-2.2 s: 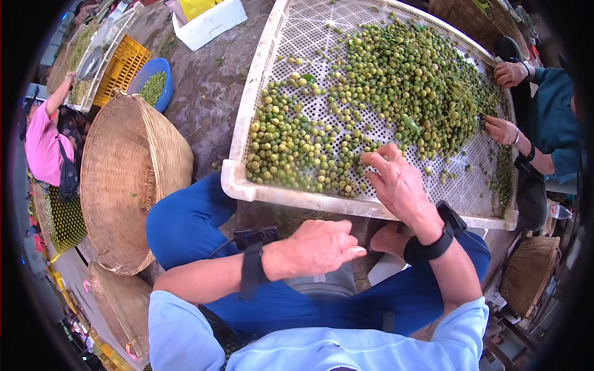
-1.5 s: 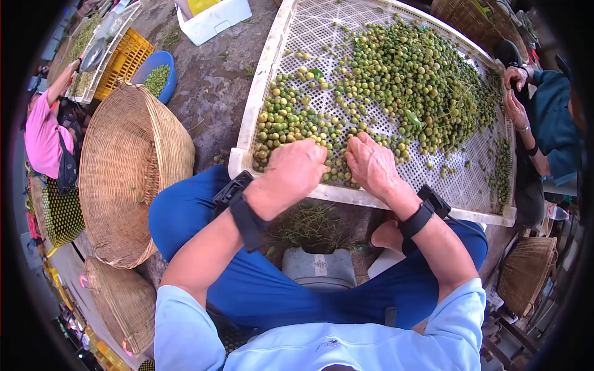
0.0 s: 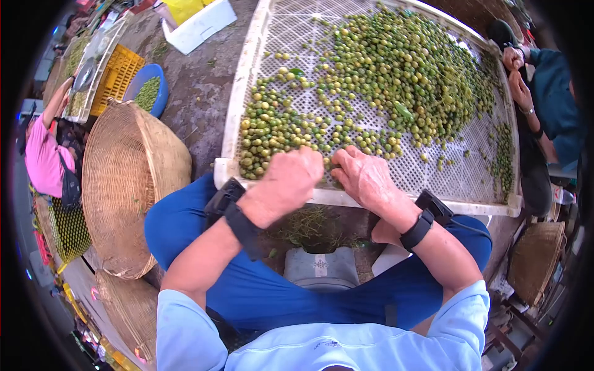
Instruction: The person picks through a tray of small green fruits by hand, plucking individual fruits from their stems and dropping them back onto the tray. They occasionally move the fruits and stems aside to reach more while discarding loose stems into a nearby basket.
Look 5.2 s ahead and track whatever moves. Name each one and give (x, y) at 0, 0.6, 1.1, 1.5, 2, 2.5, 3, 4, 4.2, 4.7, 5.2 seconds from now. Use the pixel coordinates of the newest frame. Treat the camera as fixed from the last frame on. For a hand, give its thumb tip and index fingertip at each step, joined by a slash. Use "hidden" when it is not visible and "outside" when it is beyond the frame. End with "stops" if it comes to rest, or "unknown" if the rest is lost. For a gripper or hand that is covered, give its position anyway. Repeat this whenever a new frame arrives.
left hand: (307, 173)/(309, 167) (333, 250)/(337, 244) (260, 134)/(259, 128) (269, 144)/(266, 135) (256, 130)/(257, 126) (275, 148)/(274, 149) (273, 145)/(273, 141) (301, 253)/(298, 247) (308, 247)/(309, 241) (319, 235)/(326, 228) (318, 238)/(323, 232)
right hand: (336, 173)/(341, 166) (348, 168)/(351, 168) (352, 165)/(356, 160) (356, 161)/(358, 157) (358, 231)/(342, 218) (420, 301)/(420, 266) (311, 281)/(303, 273) (267, 86)/(277, 86) (276, 90)/(286, 97) (288, 121)/(297, 118) (299, 145)/(305, 156)

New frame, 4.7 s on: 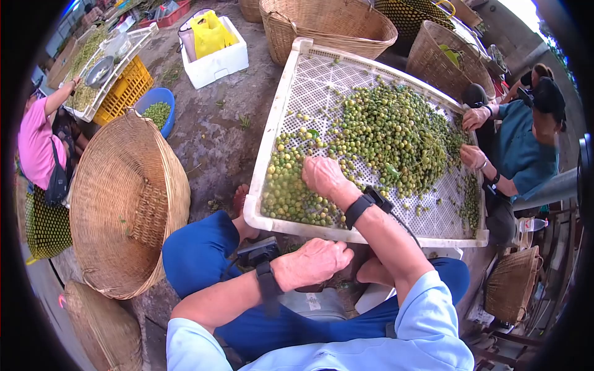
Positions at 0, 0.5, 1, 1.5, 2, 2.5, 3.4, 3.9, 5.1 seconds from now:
left hand: (332, 262)/(339, 256) (333, 264)/(338, 259) (340, 283)/(339, 269) (272, 193)/(269, 183) (281, 191)/(283, 191) (282, 191)/(279, 192) (324, 240)/(329, 236) (326, 222)/(324, 219) (314, 185)/(308, 183)
right hand: (305, 172)/(312, 171) (325, 192)/(328, 200) (355, 248)/(358, 241) (318, 128)/(318, 126) (349, 289)/(337, 280) (335, 266)/(331, 255) (343, 133)/(343, 129) (336, 178)/(334, 171) (324, 175)/(326, 165)

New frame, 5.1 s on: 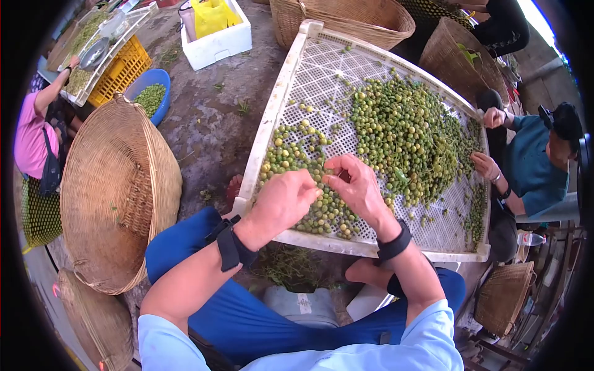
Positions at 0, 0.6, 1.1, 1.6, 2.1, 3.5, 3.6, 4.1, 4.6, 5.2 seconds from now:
left hand: (313, 192)/(307, 189) (294, 207)/(293, 206) (311, 279)/(317, 271) (320, 272)/(320, 262) (306, 251)/(305, 249) (296, 273)/(301, 269) (300, 270)/(304, 266) (318, 240)/(326, 216) (301, 223)/(304, 214) (314, 213)/(312, 205)
right hand: (327, 180)/(329, 168) (329, 192)/(330, 180) (335, 141)/(333, 138) (330, 140)/(334, 139) (333, 260)/(330, 257) (335, 292)/(328, 283) (341, 273)/(340, 269) (358, 196)/(359, 190) (354, 206)/(357, 200) (332, 212)/(338, 205)

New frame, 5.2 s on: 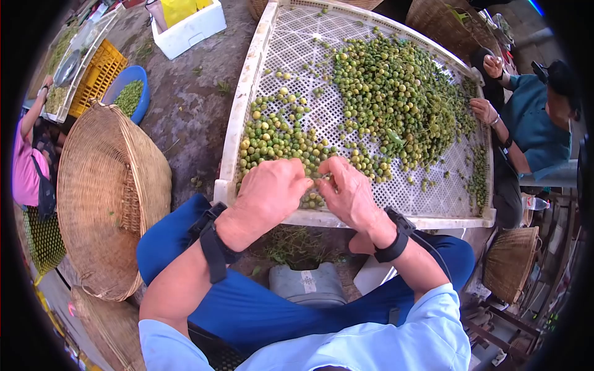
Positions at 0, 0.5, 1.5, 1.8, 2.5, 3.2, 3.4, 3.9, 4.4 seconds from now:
small green fruit with stem: (316, 178) (327, 206) hidden hidden hidden hidden hidden hidden hidden
small green fruit with stem: hidden hidden hidden hidden hidden hidden (331, 187) (337, 217) hidden
left hand: (300, 187)/(297, 178) (323, 203)/(320, 204) (302, 195)/(296, 185) (291, 188)/(288, 188) (300, 192)/(299, 183) (302, 177)/(302, 170) (325, 192)/(328, 188) (338, 211)/(334, 223) (309, 186)/(316, 177)
right hand: (321, 184)/(326, 176) (333, 205)/(332, 187) (345, 174)/(342, 177) (326, 273)/(316, 263) (350, 171)/(353, 166) (350, 234)/(351, 235) (351, 225)/(350, 227) (341, 224)/(344, 219) (326, 263)/(311, 250)

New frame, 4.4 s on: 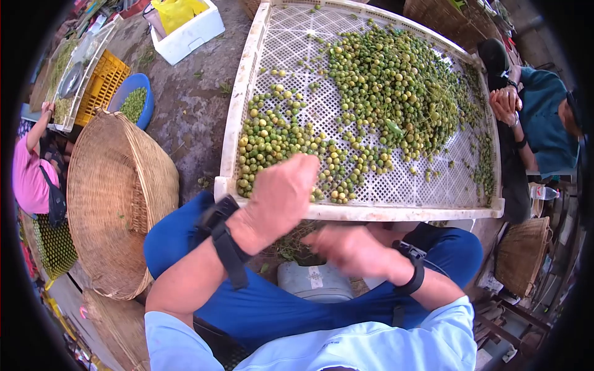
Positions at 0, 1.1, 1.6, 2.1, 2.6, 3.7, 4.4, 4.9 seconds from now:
cluster of loose yellow-green fruits: (280, 142) (280, 142) (280, 142) (280, 142) (280, 142) (280, 142) (286, 153) (274, 160)
small green fruit with stem: hidden hidden hidden (295, 135) (307, 146) hidden hidden hidden
left hand: (305, 179)/(311, 170) (293, 179)/(290, 164) (310, 166)/(311, 153) (287, 140)/(290, 143) (293, 145)/(291, 145) (278, 145)/(283, 143) (289, 157)/(291, 153) (265, 145)/(263, 140)
right hand: (325, 256)/(309, 243) (334, 153)/(330, 145) (336, 145)/(334, 146) (317, 247)/(307, 241) (317, 156)/(320, 149) (326, 155)/(327, 149) (307, 162)/(305, 154) (294, 165)/(291, 159)

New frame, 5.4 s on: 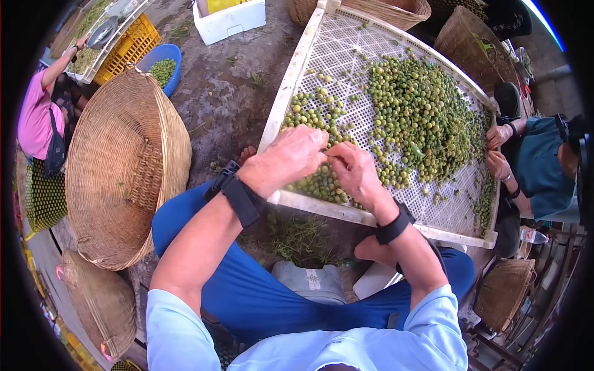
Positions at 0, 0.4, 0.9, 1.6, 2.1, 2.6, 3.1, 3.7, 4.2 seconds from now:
cluster of loose yellow-green fruits: (314, 148) (314, 148) (314, 148) (314, 148) (314, 148) (314, 148) (306, 145) (303, 142) (304, 137)
small green fruit with stem: (326, 152) (350, 154) hidden hidden hidden hidden hidden hidden hidden
left hand: (322, 155)/(318, 145) (344, 158)/(344, 155) (334, 166)/(344, 163) (339, 176)/(340, 168) (342, 136)/(332, 135) (336, 260)/(350, 254) (331, 253)/(337, 245) (329, 262)/(331, 251) (336, 268)/(334, 257)
right hand: (329, 161)/(329, 158) (353, 162)/(352, 162) (346, 265)/(349, 254) (359, 189)/(362, 182) (364, 194)/(366, 183) (387, 201)/(398, 168) (322, 146)/(336, 111) (367, 155)/(370, 128) (334, 105)/(339, 87)

